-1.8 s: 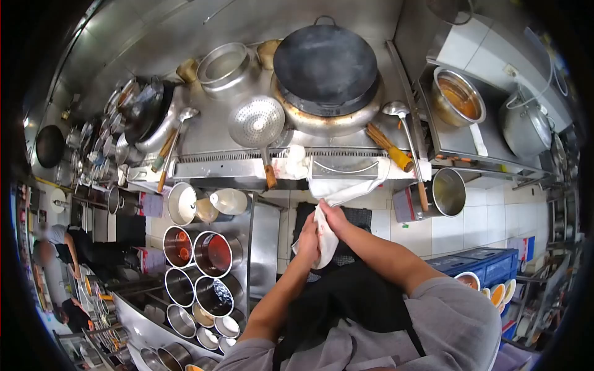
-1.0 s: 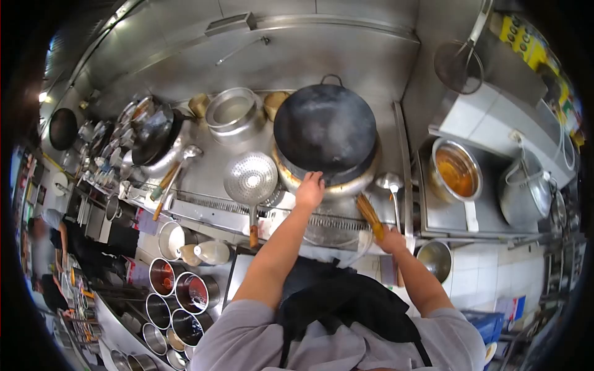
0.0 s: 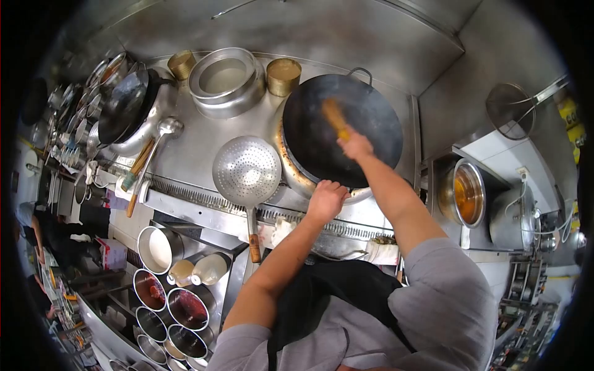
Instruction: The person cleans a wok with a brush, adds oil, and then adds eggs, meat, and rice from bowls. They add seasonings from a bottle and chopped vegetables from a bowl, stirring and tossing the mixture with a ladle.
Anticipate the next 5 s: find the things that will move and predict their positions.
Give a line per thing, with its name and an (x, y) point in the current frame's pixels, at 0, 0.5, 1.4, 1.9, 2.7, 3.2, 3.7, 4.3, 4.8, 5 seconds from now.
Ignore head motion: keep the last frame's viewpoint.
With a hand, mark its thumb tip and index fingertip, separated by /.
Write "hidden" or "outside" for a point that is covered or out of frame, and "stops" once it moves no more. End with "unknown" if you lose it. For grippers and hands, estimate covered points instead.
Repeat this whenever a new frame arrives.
black wok: (342, 130) (340, 131) (337, 130) (332, 125) (339, 134) (344, 134) (341, 132) (343, 135) (354, 143) (363, 168)
bamboo wok brush with yellow handle: (338, 122) (400, 121) (333, 154) (329, 150) (333, 167) (340, 116) (412, 102) (460, 123) (380, 233) (383, 236)
left hand: (347, 195)/(343, 194) (348, 193)/(343, 193) (342, 190)/(334, 192) (339, 191)/(332, 193) (349, 199)/(340, 201) (352, 196)/(342, 198) (350, 196)/(340, 197) (352, 196)/(344, 197) (356, 201)/(346, 198) (370, 221)/(358, 213)
right hand: (341, 141)/(349, 126) (420, 137)/(414, 117) (355, 161)/(344, 147) (345, 161)/(345, 148) (349, 176)/(342, 161) (338, 134)/(349, 120) (403, 120)/(419, 110) (456, 146)/(471, 136) (378, 254)/(388, 240) (395, 259)/(401, 245)

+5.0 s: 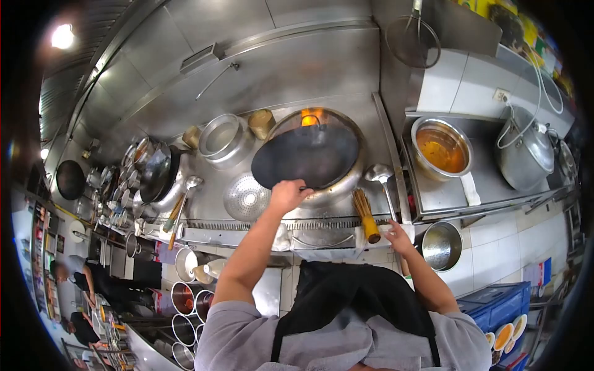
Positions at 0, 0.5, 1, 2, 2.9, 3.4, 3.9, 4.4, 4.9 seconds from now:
black wok: (306, 159) (311, 155) (302, 154) (302, 155) (301, 156) (305, 145) (304, 142) (301, 146) (295, 144)
long steel ladle with wooden handle: (390, 209) (391, 212) (392, 212) (392, 213) (392, 212) (411, 184) (441, 170) (427, 168) (382, 162)
left hand: (311, 191)/(302, 189) (297, 163)/(289, 157) (296, 172)/(292, 166) (295, 174)/(291, 169) (296, 174)/(292, 169) (314, 186)/(307, 186) (315, 185)/(311, 184) (310, 187)/(308, 186) (302, 183)/(302, 177)
right hand: (384, 234)/(388, 220) (410, 253)/(409, 247) (398, 264)/(403, 260) (399, 264)/(402, 264) (398, 265)/(401, 265) (406, 262)/(402, 254) (434, 198)/(440, 188) (422, 180)/(425, 182) (385, 190)/(380, 175)

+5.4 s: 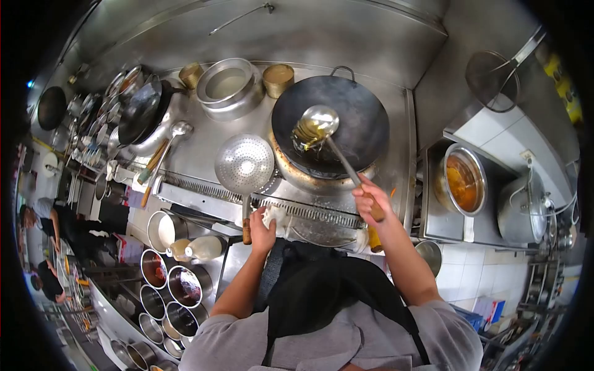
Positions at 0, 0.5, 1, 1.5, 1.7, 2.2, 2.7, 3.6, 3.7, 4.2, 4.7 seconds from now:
black wok: (329, 125) (329, 125) (329, 125) (327, 124) (331, 124) (343, 152) (427, 166) (469, 150) (464, 145) (416, 161) (346, 142)
long steel ladle with wooden handle: (342, 160) (351, 146) (334, 157) (347, 159) (360, 181) (382, 219) (473, 260) (483, 258) (482, 257) (457, 245) (471, 226)
small folded white cloth: (274, 217) (273, 218) (224, 209) (309, 175) (318, 176) (353, 227) (460, 265) (498, 253) (494, 248) (449, 263) (338, 213)
left hand: (273, 221)/(264, 208) (280, 226)/(269, 208) (235, 205)/(241, 196) (311, 160)/(320, 167) (323, 165)/(327, 168) (331, 189)/(335, 188) (433, 210)/(433, 210) (484, 220)/(466, 209) (479, 216)/(460, 204) (416, 212)/(421, 214) (327, 185)/(332, 187)
right hand: (364, 190)/(355, 176) (365, 173)/(363, 159) (355, 181)/(348, 168) (348, 208)/(356, 184) (365, 248)/(373, 220) (406, 259)/(399, 230) (470, 287)/(472, 263) (460, 294)/(477, 270) (460, 294)/(477, 270) (435, 295)/(453, 276) (454, 254)/(466, 239)

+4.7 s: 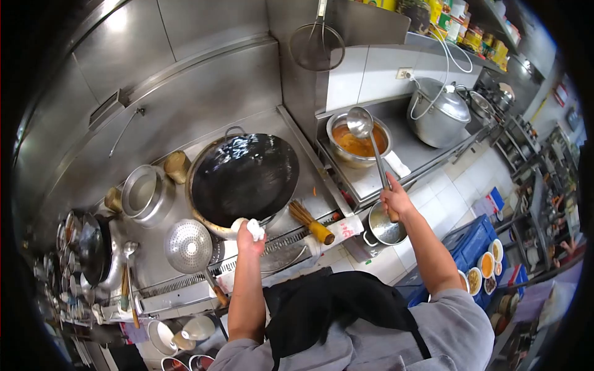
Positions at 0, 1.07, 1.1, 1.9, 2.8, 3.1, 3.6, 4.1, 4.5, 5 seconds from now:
black wok: (245, 180) (227, 176) stops
long steel ladle with wooden handle: (378, 160) (247, 161) (246, 158) (267, 145) outside outside hidden outside outside hidden
small folded white cloth: (251, 228) (231, 270) (232, 270) (235, 276) stops
left hand: (246, 219)/(250, 218) (241, 277)/(227, 268) (242, 276)/(227, 267) (310, 368)/(306, 370) outside outside unknown
right hand: (381, 191)/(385, 173) (284, 205)/(278, 177) (284, 199)/(278, 172) (306, 177)/(293, 154) outside outside outside outside outside outside

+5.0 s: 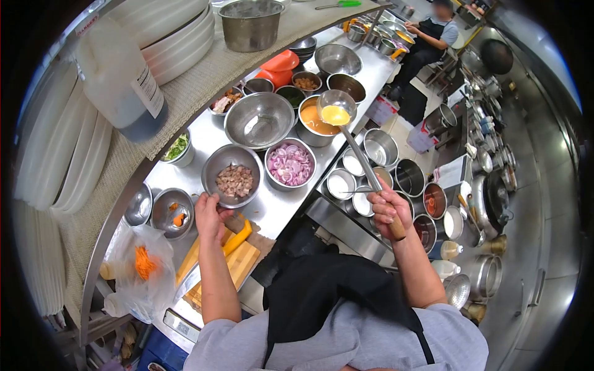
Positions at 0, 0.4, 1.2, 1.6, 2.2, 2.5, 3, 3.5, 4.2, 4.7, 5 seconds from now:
long steel ladle with wooden handle: (360, 158) (370, 160) (452, 353) outside (430, 368) (429, 369) (446, 370) (447, 368) (430, 367) hidden hidden
small steel bowl for diced meat: (231, 176) (300, 135) (443, 287) (467, 335) (472, 352) (463, 352) (456, 324) (434, 322) (384, 288) (154, 199) (122, 197)
left hand: (215, 194)/(217, 195) (286, 142)/(281, 147) (442, 282)/(440, 282) (469, 330)/(468, 327) (467, 345)/(469, 347) (460, 344)/(461, 346) (453, 324)/(453, 321) (430, 327)/(430, 324) (369, 292)/(364, 292) (159, 226)/(157, 229) (126, 210)/(124, 212)
right hand: (386, 192)/(375, 173) (391, 202)/(380, 176) outside/(439, 369) outside (407, 367)/outside outside outside (437, 370)/(438, 369) (416, 366)/(423, 366) (411, 342)/(418, 339) (414, 343)/(420, 339)

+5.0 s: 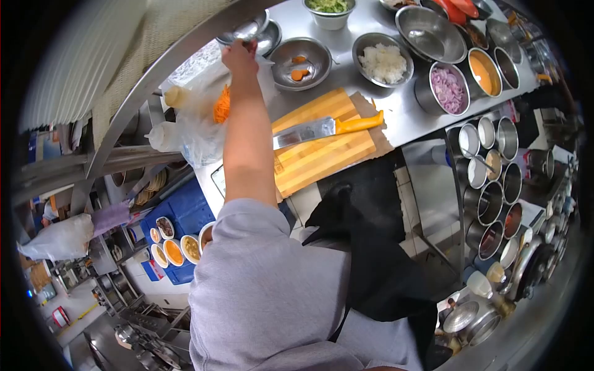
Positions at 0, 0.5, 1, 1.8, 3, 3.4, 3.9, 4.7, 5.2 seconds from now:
long steel ladle with wooden handle: hidden hidden (404, 359) outside outside outside outside outside outside
small steel bowl for diced meat: (241, 25) (258, 36) (258, 36) hidden hidden hidden hidden hidden hidden
steel bowl of white rice: (382, 60) (382, 60) (378, 69) (462, 345) (461, 323) (462, 340) stops
left hand: (240, 38)/(235, 40) (332, 51)/(334, 51) (357, 76)/(353, 68) (470, 340)/(471, 339) (456, 316)/(454, 313) (420, 367)/(421, 369) (416, 359)/(416, 365) (416, 353)/(417, 363) (418, 354)/(418, 363)
right hand: (413, 333)/(418, 333) (404, 343)/(407, 343) (390, 345)/(392, 345) (391, 364)/(391, 369) outside/(411, 370) outside/(407, 370) (416, 368)/(410, 369) (417, 369)/(413, 368) (413, 365)/(407, 370)

